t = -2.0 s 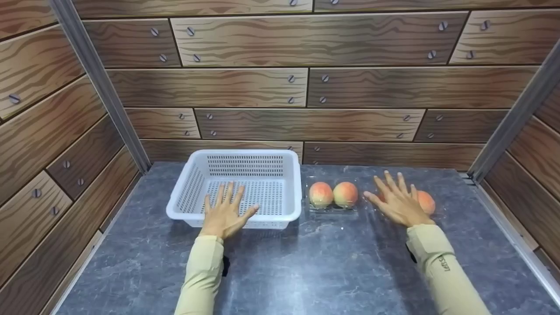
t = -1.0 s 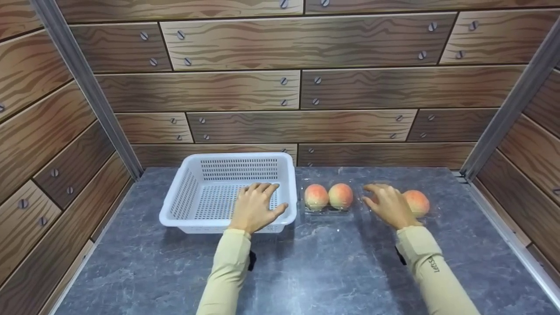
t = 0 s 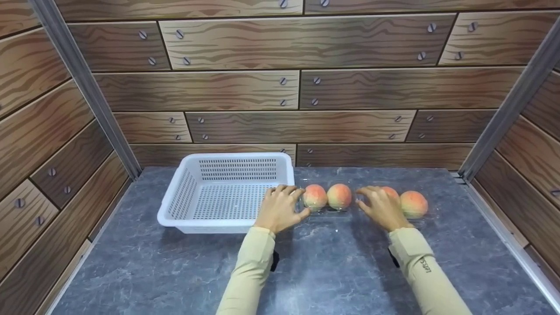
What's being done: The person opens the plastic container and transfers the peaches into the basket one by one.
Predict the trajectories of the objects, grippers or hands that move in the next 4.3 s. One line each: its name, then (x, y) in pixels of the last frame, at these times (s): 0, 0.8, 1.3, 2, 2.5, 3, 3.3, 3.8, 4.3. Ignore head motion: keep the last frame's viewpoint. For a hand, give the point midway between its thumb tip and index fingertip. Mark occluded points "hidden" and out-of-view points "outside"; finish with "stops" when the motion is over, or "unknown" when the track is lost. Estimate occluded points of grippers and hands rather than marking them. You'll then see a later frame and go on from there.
left hand: (315, 203) (331, 210) (337, 214) (335, 216) (334, 215) (334, 215) (330, 215) (327, 216) (327, 211)

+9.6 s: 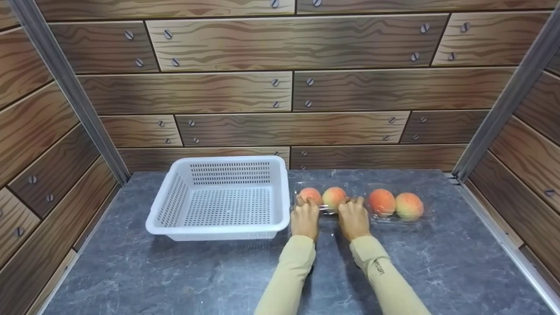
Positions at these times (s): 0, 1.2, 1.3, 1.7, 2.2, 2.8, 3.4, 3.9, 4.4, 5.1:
clear plastic clamshell container: (321, 199) (322, 198) (322, 198) (322, 198) (322, 197) (322, 194) (323, 191) (322, 186) stops
left hand: (314, 205) (320, 205) (320, 206) (320, 205) (319, 204) (320, 197) (314, 191) (310, 194) (301, 199) (280, 204)
right hand: (354, 207) (354, 205) (354, 206) (354, 205) (354, 206) (353, 196) (349, 190) (348, 191) (348, 193) (344, 196)

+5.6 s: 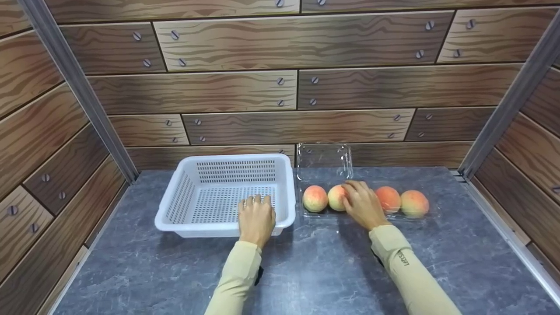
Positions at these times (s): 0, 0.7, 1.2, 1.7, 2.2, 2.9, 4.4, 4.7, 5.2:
left hand: (278, 206) (262, 210) (246, 212) (230, 213) (210, 215) (193, 214) (189, 210) stops

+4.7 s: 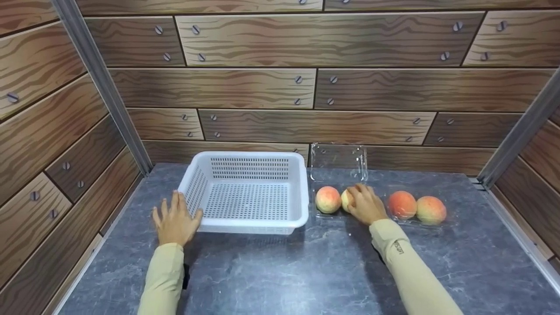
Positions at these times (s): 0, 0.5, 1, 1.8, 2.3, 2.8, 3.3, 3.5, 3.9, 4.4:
yellow-pink peach: (353, 200) (353, 200) (353, 201) (352, 201) (352, 201) (352, 202) (352, 202) (353, 200) (355, 193) (353, 187)

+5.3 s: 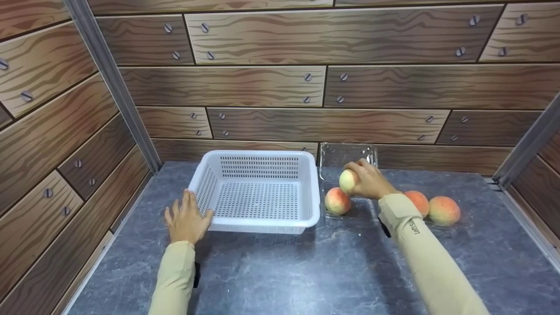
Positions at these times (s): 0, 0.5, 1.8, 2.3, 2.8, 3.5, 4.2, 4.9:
yellow-pink peach: (351, 181) (343, 181) (329, 181) (321, 178) (312, 178) (303, 180) (298, 186) (295, 195)
right hand: (353, 186) (346, 185) (331, 186) (325, 183) (315, 183) (306, 186) (301, 191) (298, 198)

